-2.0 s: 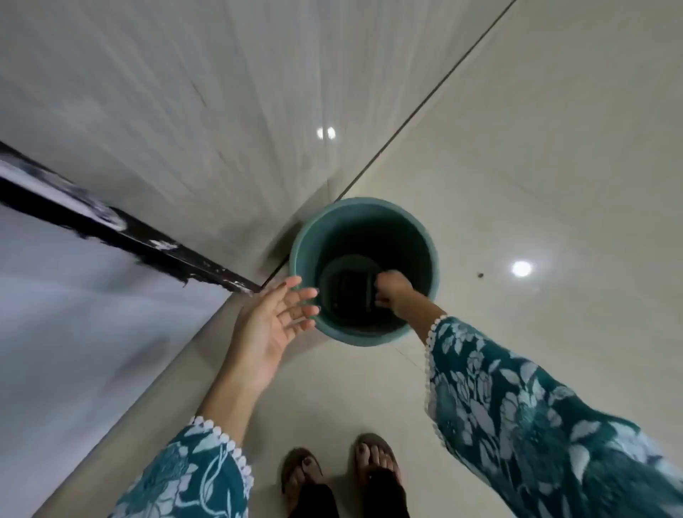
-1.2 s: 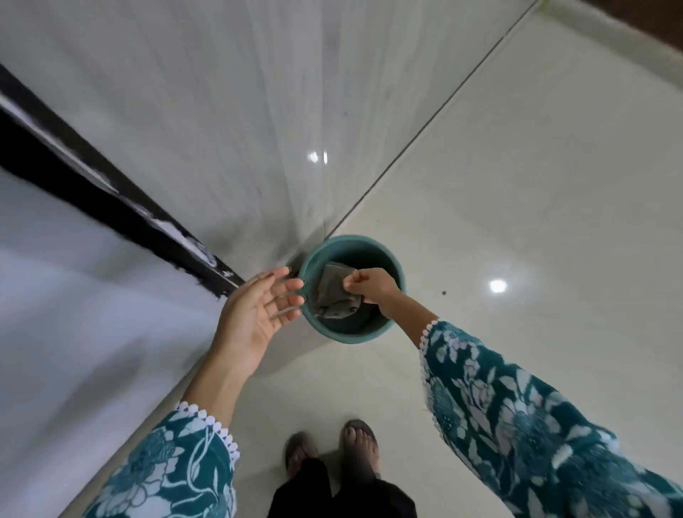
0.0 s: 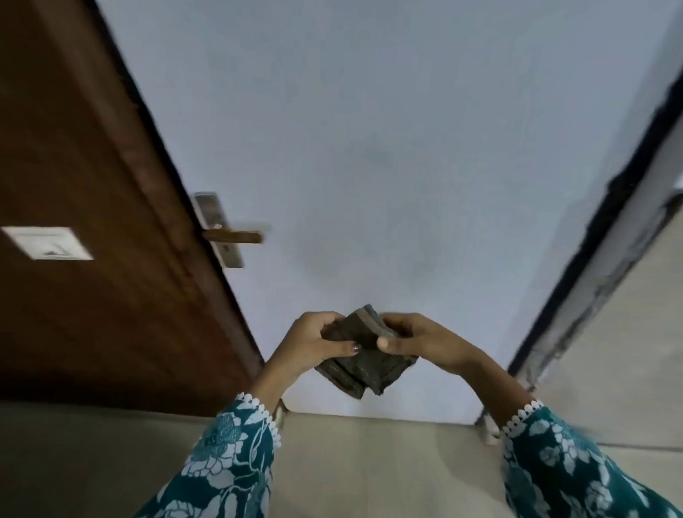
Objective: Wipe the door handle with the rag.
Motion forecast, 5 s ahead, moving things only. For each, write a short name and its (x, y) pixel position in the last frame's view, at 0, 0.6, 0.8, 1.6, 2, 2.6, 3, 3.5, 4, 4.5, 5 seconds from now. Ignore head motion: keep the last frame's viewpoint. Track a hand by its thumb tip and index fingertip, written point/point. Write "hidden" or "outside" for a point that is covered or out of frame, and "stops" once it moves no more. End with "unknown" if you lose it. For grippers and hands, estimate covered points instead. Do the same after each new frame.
brown plaid rag: (366, 352) (227, 298) (221, 207) (207, 229) (209, 229) (262, 203) (220, 226) (232, 224) (237, 224) (246, 226) (252, 228)
left hand: (359, 350)/(355, 332) (164, 281)/(168, 274) (137, 269)/(142, 263) (134, 190)/(134, 172) (142, 180)/(116, 148) (149, 181)/(117, 148) (147, 181)/(118, 148) (147, 180)/(119, 148) (144, 181)/(118, 148) (145, 169)/(109, 136) (142, 169)/(110, 137)
right hand: (372, 341)/(363, 333) (218, 275)/(231, 287) (221, 216)/(226, 201) (189, 249)/(207, 226) (188, 244)/(214, 224) (261, 198)/(271, 179) (187, 246)/(219, 220) (220, 233)/(223, 218) (230, 234)/(226, 220) (239, 236)/(236, 220) (246, 235)/(244, 218)

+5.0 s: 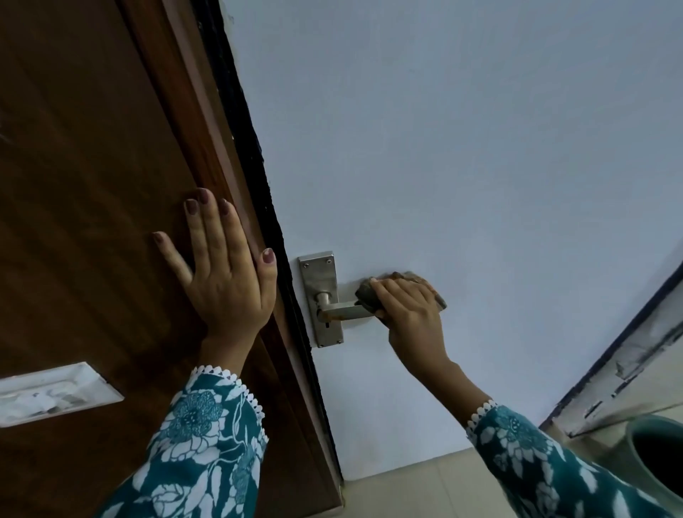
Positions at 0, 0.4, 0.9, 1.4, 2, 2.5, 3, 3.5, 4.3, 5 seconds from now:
brown plaid rag: (393, 292) (392, 292) (398, 309) (373, 324) (377, 326) (365, 328) (329, 348) (369, 298) (348, 298) (348, 300)
left hand: (260, 242)/(217, 197) (259, 244)/(217, 198) (259, 243)/(217, 196) (259, 242)/(215, 197) (261, 243)/(216, 199) (261, 244)/(217, 200) (262, 244)/(219, 199) (263, 245)/(222, 199) (265, 254)/(227, 203) (266, 254)/(225, 208)
right hand: (384, 303)/(377, 281) (385, 305)/(378, 279) (415, 303)/(412, 283) (394, 313)/(388, 302) (392, 317)/(386, 303) (382, 320)/(375, 308) (351, 333)/(341, 321) (367, 324)/(347, 298) (330, 327)/(307, 316) (331, 334)/(309, 329)

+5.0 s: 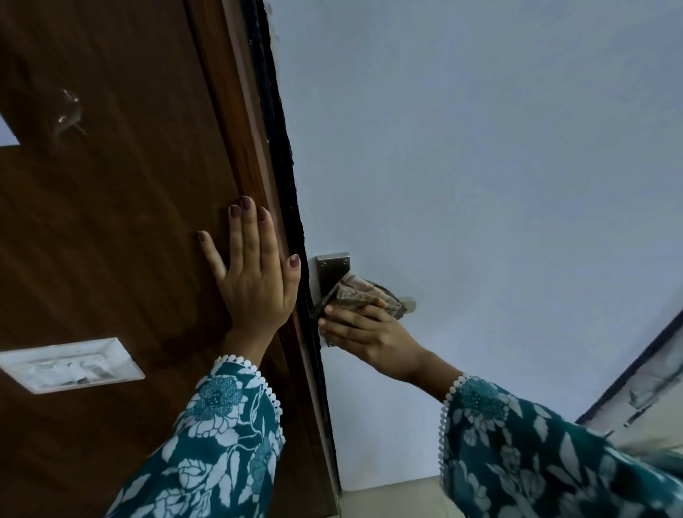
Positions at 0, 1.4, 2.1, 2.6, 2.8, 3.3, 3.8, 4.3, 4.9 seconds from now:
brown plaid rag: (361, 300) (365, 301) (369, 307) (391, 310) (395, 312) (383, 314) (403, 324) (343, 324) (354, 329)
right hand: (342, 332)/(322, 325) (336, 314)/(338, 289) (341, 311)/(337, 302) (375, 317)/(379, 295) (377, 320)/(372, 290) (363, 322)/(360, 288) (403, 306)/(407, 295) (375, 312)/(358, 302) (379, 320)/(375, 307)

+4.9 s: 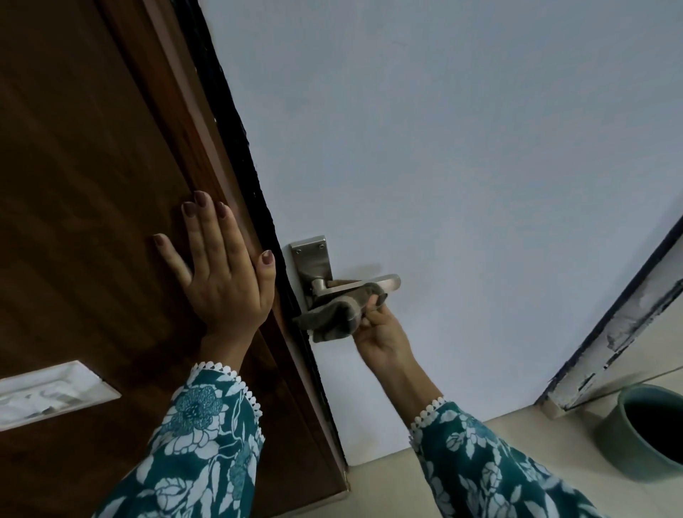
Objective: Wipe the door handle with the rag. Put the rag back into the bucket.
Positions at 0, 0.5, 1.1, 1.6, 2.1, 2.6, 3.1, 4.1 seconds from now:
brown plaid rag: (339, 314) (309, 330) (306, 359) (387, 318) (453, 318) (564, 319) (615, 333) (639, 337)
left hand: (260, 243)/(213, 198) (259, 245)/(214, 201) (260, 245)/(217, 199) (336, 282)/(302, 231) (443, 289)/(442, 288) (523, 305)/(547, 303) (577, 303)/(561, 287) (654, 312)/(617, 300)
right hand: (365, 302)/(359, 289) (319, 311)/(315, 305) (301, 328)/(303, 328) (393, 293)/(390, 281) (469, 266)/(449, 274) (583, 306)/(567, 287) (661, 320)/(636, 322) (679, 256)/(632, 256)

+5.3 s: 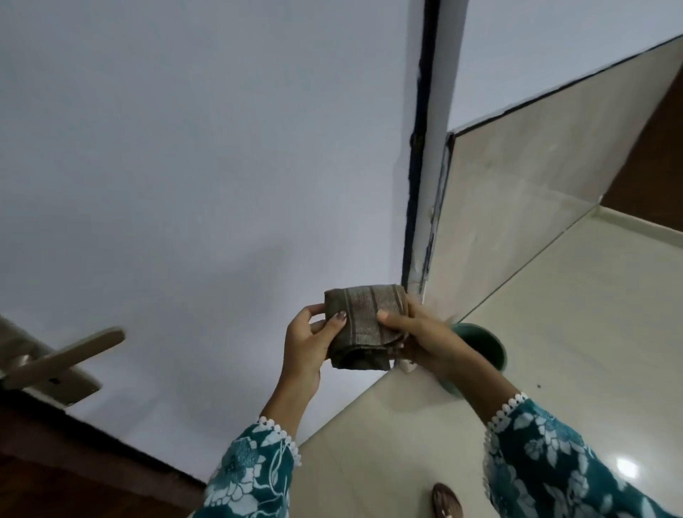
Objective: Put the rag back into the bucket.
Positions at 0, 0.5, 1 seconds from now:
brown plaid rag: (366, 326) (501, 279) (482, 349)
left hand: (343, 314)/(333, 306) (467, 284)/(457, 277) (457, 325)/(458, 321)
right hand: (373, 318)/(370, 299) (507, 281)/(509, 268) (484, 347)/(478, 341)

